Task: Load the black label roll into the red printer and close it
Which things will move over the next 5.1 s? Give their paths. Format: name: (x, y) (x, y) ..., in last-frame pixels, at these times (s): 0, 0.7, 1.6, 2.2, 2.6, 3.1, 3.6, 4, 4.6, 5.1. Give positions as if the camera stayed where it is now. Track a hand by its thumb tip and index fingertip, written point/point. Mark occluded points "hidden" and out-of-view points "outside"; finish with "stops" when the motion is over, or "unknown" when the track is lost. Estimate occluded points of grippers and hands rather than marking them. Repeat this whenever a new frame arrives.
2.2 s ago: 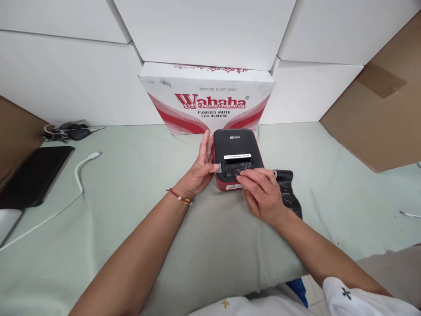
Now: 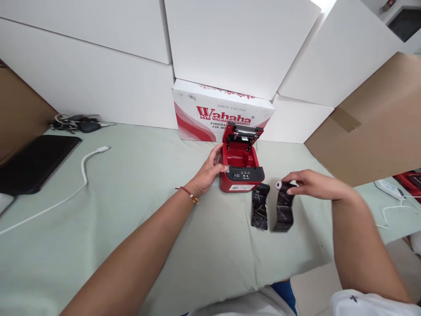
black label roll: (285, 189) (239, 158) (240, 162) (245, 175) (243, 173) (243, 172) (242, 172) (240, 173) (237, 161) (239, 160)
left hand: (227, 168)/(225, 142) (228, 168)/(226, 142) (224, 136)/(221, 125) (218, 152)/(232, 160) (230, 159)/(232, 165) (229, 168)/(218, 135) (230, 168)/(218, 137) (230, 168)/(219, 138) (220, 158)/(218, 146) (215, 156)/(217, 158)
right hand: (286, 190)/(278, 184) (241, 158)/(235, 153) (248, 188)/(243, 175) (252, 191)/(244, 176) (251, 191)/(244, 176) (251, 190)/(244, 175) (251, 189)/(243, 175) (247, 178)/(241, 184) (242, 157)/(238, 156) (239, 161)/(240, 158)

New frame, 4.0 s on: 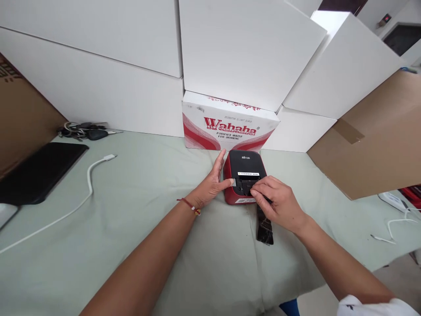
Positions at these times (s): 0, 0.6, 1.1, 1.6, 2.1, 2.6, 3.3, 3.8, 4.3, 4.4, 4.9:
black label roll: (264, 219) (264, 219) (264, 219) (264, 219) (266, 206) (248, 171) (239, 171) (250, 171) (254, 184) (255, 185) (252, 185)
black label roll: (247, 185) (243, 171) (245, 170) (295, 195) (283, 198) stops
left hand: (237, 180)/(225, 148) (226, 168)/(224, 155) (220, 165)/(222, 167) (223, 166)/(212, 176) (216, 173)/(217, 174) (219, 179)/(220, 180) (221, 177)/(223, 178) (219, 142)/(223, 141) (224, 151)/(238, 160) (229, 159)/(238, 167) (239, 177)/(240, 172)
right hand: (254, 191)/(248, 196) (248, 167)/(243, 166) (244, 171)/(245, 168) (293, 193)/(294, 192) (268, 205)/(259, 196) (253, 169)/(247, 165) (248, 174)/(243, 171) (251, 200)/(243, 185) (254, 202)/(246, 192) (255, 203)/(247, 194) (256, 201)/(252, 193)

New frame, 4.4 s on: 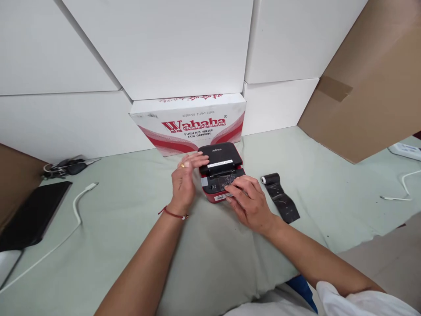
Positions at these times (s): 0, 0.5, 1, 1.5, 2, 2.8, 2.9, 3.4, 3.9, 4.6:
black label roll: (222, 180) (220, 181) (222, 179) (222, 181) (213, 166) (255, 163) (253, 185) (225, 223) stops
black label roll: (271, 182) (271, 182) (271, 182) (271, 182) (271, 182) (271, 182) (271, 182) (271, 182) (273, 177) (235, 162)
left hand: (188, 160)/(210, 164) (210, 175)/(213, 169) (204, 180)/(195, 142) (208, 179)/(199, 145) (208, 176)/(197, 148) (202, 172)/(191, 179) (202, 173)/(192, 179) (196, 175)/(191, 170) (198, 182)/(199, 177) (198, 182)/(200, 177)
right hand: (231, 197)/(222, 189) (233, 194)/(223, 188) (237, 195)/(223, 188) (238, 195)/(224, 188) (233, 175)/(229, 178) (246, 181)/(242, 169) (250, 187)/(244, 175) (278, 171)/(270, 170) (274, 178)/(265, 172) (239, 163)/(231, 155)

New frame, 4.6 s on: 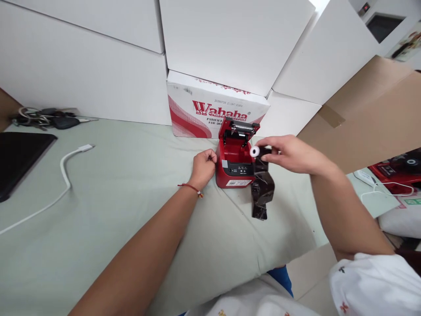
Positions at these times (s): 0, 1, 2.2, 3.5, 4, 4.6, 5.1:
red label printer with black lid: (235, 162) (235, 162) (244, 160) (239, 160) stops
black label roll: (261, 154) (231, 154) (251, 166) (239, 152) (235, 152) (278, 149) (276, 181)
left hand: (212, 167)/(215, 163) (213, 167)/(215, 163) (230, 146)/(232, 154) (229, 163)/(219, 137) unknown
right hand: (264, 156)/(254, 148) (240, 158)/(236, 156) (256, 181)/(243, 173) (255, 180)/(246, 174) (238, 155)/(233, 150) (276, 154)/(270, 149) (272, 174)/(266, 171)

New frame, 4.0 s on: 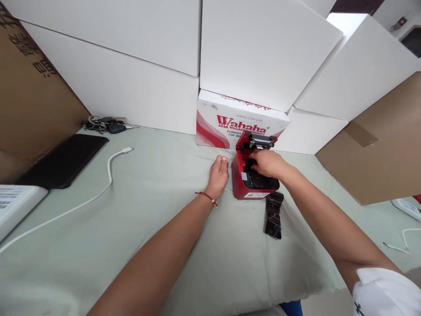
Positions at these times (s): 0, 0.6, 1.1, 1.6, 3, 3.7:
black label roll: (274, 203) (274, 203) (274, 203) (288, 206) (252, 168) (257, 171)
black label roll: (252, 164) (297, 166) (292, 198) stops
right hand: (254, 167)/(249, 161) (296, 171)/(288, 164) (288, 191)/(282, 187) (288, 205)/(277, 198) (257, 195)/(248, 182) (262, 197)/(255, 181)

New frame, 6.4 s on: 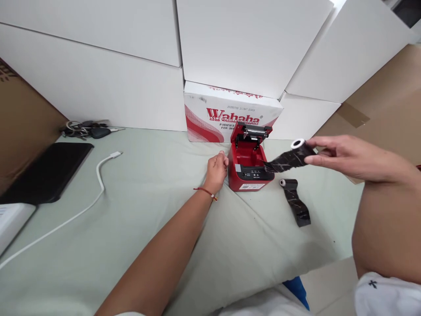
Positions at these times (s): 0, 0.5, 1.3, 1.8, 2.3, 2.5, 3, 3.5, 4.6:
black label roll: (301, 150) (273, 216) stops
black label roll: (289, 186) (289, 186) (268, 159) (248, 156) (246, 160) (248, 159) (251, 159) (257, 171) (257, 171)
left hand: (225, 149)/(224, 164) (227, 165)/(224, 165) (226, 170)/(227, 167) (227, 170)/(227, 166) (227, 169)/(227, 166) (226, 163)/(225, 162) (228, 120)/(237, 125) (244, 154)/(249, 162) (243, 169)/(229, 135)
right hand: (298, 161)/(292, 158) (286, 173)/(281, 171) (273, 162)/(262, 157) (250, 160)/(244, 155) (253, 171)/(247, 166) (254, 186)/(248, 176) (262, 184)/(250, 175) (263, 187)/(255, 176) (263, 186)/(257, 174)

